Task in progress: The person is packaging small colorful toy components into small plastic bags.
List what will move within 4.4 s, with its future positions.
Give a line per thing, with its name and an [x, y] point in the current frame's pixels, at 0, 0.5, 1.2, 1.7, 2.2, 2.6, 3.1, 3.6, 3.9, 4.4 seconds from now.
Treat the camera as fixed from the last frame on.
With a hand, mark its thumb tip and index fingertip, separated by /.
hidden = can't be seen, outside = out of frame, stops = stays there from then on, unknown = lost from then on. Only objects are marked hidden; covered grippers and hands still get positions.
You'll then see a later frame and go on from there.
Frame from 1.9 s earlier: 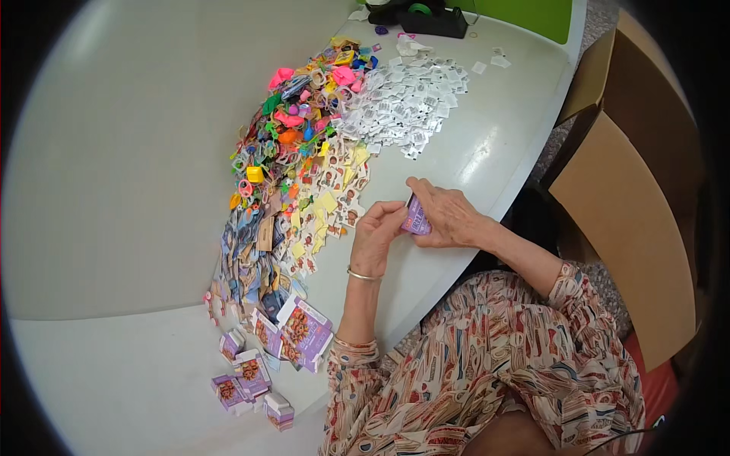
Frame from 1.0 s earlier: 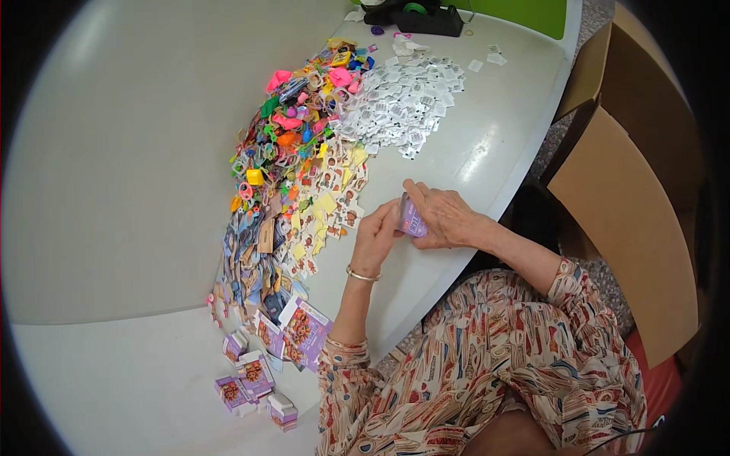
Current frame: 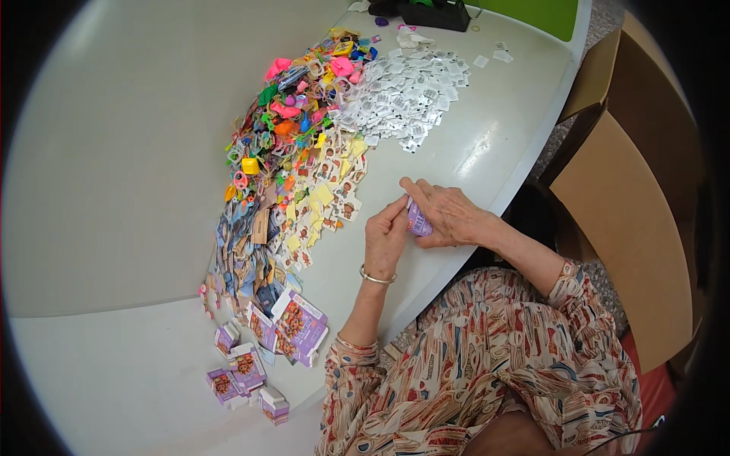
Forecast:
purple printed carton: [419, 218] [421, 218] [423, 216] [426, 212] [434, 161] [456, 159] stops
purple printed carton: [300, 326] [300, 326] [300, 326] [300, 326] [300, 326] [300, 326] [295, 315] [371, 240] [384, 234] [400, 248]
left hand: [405, 211]/[406, 197] [409, 213]/[413, 201] [412, 226]/[411, 213] [414, 216]/[416, 208] [295, 235]/[280, 231] [290, 292]/[271, 278] [289, 285]/[285, 288] [368, 222]/[362, 221] [368, 235]/[354, 217] [389, 242]/[376, 207]
right hand: [424, 237]/[408, 181] [427, 236]/[412, 192] [421, 233]/[416, 189] [420, 228]/[415, 193] [432, 184]/[421, 133] [418, 263]/[406, 228] [412, 264]/[401, 224] [391, 260]/[393, 212] [394, 251]/[402, 217] [409, 263]/[400, 237]

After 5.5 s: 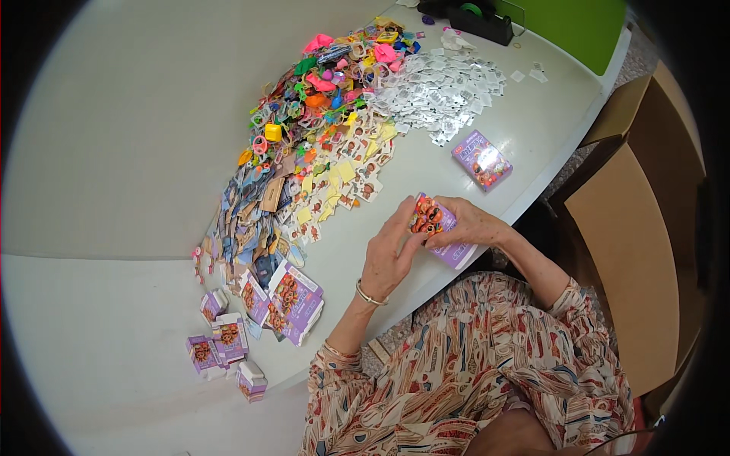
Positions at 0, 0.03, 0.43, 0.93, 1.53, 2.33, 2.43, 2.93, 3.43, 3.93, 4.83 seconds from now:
purple printed carton: [439, 228] [439, 229] [438, 235] [438, 237] [444, 247] [438, 202] [440, 204] [436, 210] [441, 210] [445, 208] [481, 216]
small cartoon sticker: hidden hidden hidden hidden hidden [367, 190] [365, 191] [384, 194] [396, 193] [414, 197] hidden
left hand: [422, 233]/[404, 194] [418, 230]/[404, 197] [408, 222]/[408, 210] [407, 238]/[411, 214] [417, 232]/[419, 211] [372, 194]/[360, 189] [371, 194]/[358, 191] [371, 191]/[371, 189] [384, 189]/[383, 187] [397, 197]/[399, 192] [429, 141]/[422, 141]
right hand: [429, 247]/[426, 225] [428, 248]/[426, 225] [430, 255]/[430, 231] [431, 256]/[432, 231] [431, 256]/[425, 233] [435, 230]/[450, 170] [438, 232]/[452, 174] [446, 236]/[450, 183] [445, 240]/[452, 185] [448, 237]/[458, 185] [463, 243]/[478, 197]

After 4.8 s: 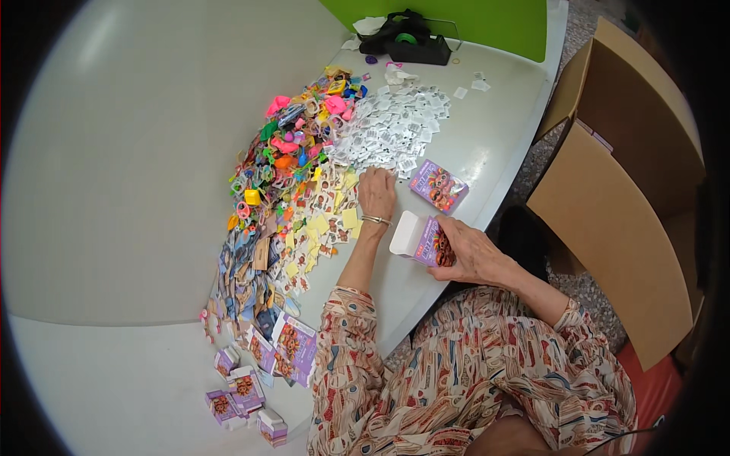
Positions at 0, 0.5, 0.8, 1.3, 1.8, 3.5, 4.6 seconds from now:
purple printed carton: [432, 244] [427, 240] [439, 236] [440, 234] [438, 232] [403, 233] [393, 233]
small silver packet: hidden [370, 194] [379, 187] [391, 177] [388, 180] hidden hidden
left hand: [391, 179]/[385, 181] [369, 199]/[371, 198] [392, 177]/[389, 176] [389, 179]/[387, 176] [381, 183]/[381, 182] [289, 202]/[285, 204] [298, 220]/[296, 218]
right hand: [435, 269]/[440, 223] [431, 266]/[438, 215] [441, 264]/[449, 211] [440, 262]/[451, 210] [439, 261]/[449, 208] [409, 257]/[411, 213] [400, 254]/[404, 213]

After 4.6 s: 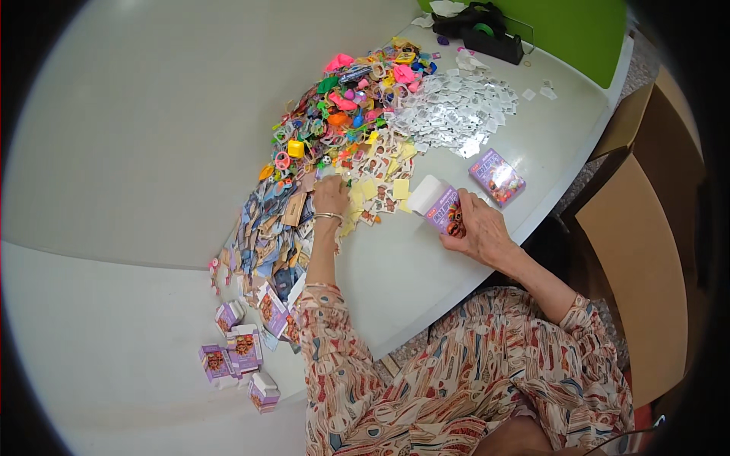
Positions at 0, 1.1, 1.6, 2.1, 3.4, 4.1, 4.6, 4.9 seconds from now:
purple printed carton: [447, 212] [458, 217] [455, 217] [459, 213] [456, 224] [457, 228] [468, 220] [470, 220]
tan printed card: hidden hidden [297, 203] [374, 189] [437, 211] [438, 211] [456, 212] [466, 222]
left hand: [345, 179]/[343, 176] [373, 194]/[375, 188] [290, 216]/[290, 212] [350, 197]/[350, 197] [425, 204]/[423, 201] [432, 210]/[432, 204] [433, 224]/[434, 216] [442, 250]/[450, 240]
right hand: [449, 235]/[462, 194] [452, 243]/[464, 193] [454, 242]/[467, 194] [461, 240]/[471, 189] [459, 248]/[468, 201] [459, 250]/[470, 205] [453, 242]/[479, 198] [453, 242]/[486, 197]

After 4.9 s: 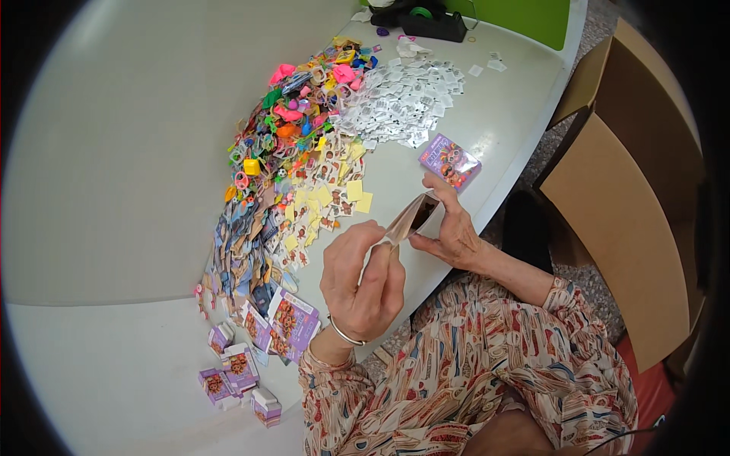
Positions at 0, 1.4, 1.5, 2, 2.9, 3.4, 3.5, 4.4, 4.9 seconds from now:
purple printed carton: [423, 212] [419, 214] [423, 211] [431, 213] [425, 224] [427, 226] [435, 218] [472, 170] [472, 170]
purple printed carton: [293, 324] [293, 324] [293, 324] [293, 324] [293, 324] [293, 324] [293, 324] [340, 270] [381, 235]
left hand: [385, 252]/[387, 242] [392, 213]/[383, 197] [393, 215]/[381, 198] [413, 217]/[403, 197] [406, 216]/[406, 206] [425, 236]/[411, 208] [422, 235]/[402, 209] [327, 251]/[322, 247] [367, 247]/[349, 227]
right hand: [411, 236]/[434, 186] [415, 234]/[420, 183] [416, 230]/[423, 179] [423, 229]/[429, 177] [427, 244]/[425, 190] [429, 242]/[425, 190] [436, 232]/[433, 177] [367, 285]/[363, 224] [393, 257]/[399, 213]

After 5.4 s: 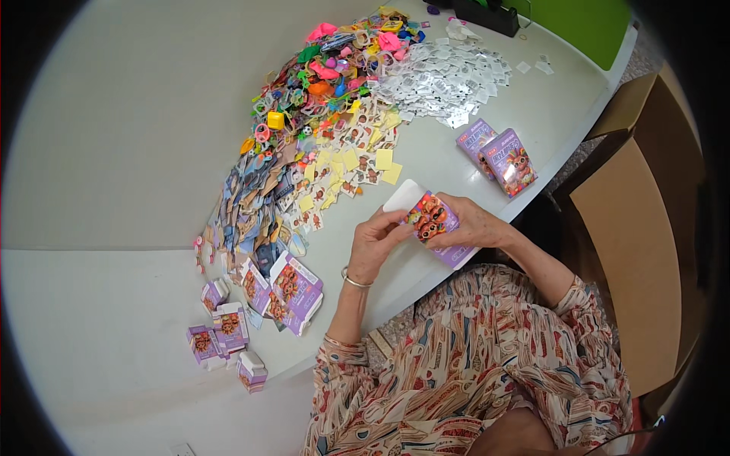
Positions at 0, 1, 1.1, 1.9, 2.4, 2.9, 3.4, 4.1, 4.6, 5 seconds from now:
purple printed carton: [436, 225] [443, 232] [443, 233] [412, 221] [418, 211] [411, 217] [415, 216] [423, 207] [437, 184] [439, 169]
gray-blue picture card: hidden hidden hidden hidden hidden hidden [362, 202] [391, 205] hidden hidden
flat purple printed carton: hidden hidden hidden [252, 289] [252, 289] [261, 263] [287, 265] [287, 265] [287, 265] [287, 252]
left hand: [407, 229]/[403, 203] [411, 221]/[415, 211] [410, 221]/[414, 211] [387, 223]/[389, 209] [311, 245]/[294, 248] [280, 220]/[277, 217] [340, 210]/[344, 204] [365, 202]/[361, 192] [364, 228]/[353, 210] [306, 255]/[280, 249]
right hand: [431, 247]/[426, 217] [438, 255]/[434, 225] [438, 256]/[434, 225] [443, 258]/[420, 180] [424, 235]/[428, 183] [423, 241]/[423, 190] [427, 242]/[428, 190] [431, 237]/[434, 185] [439, 214]/[446, 157] [417, 235]/[416, 187]

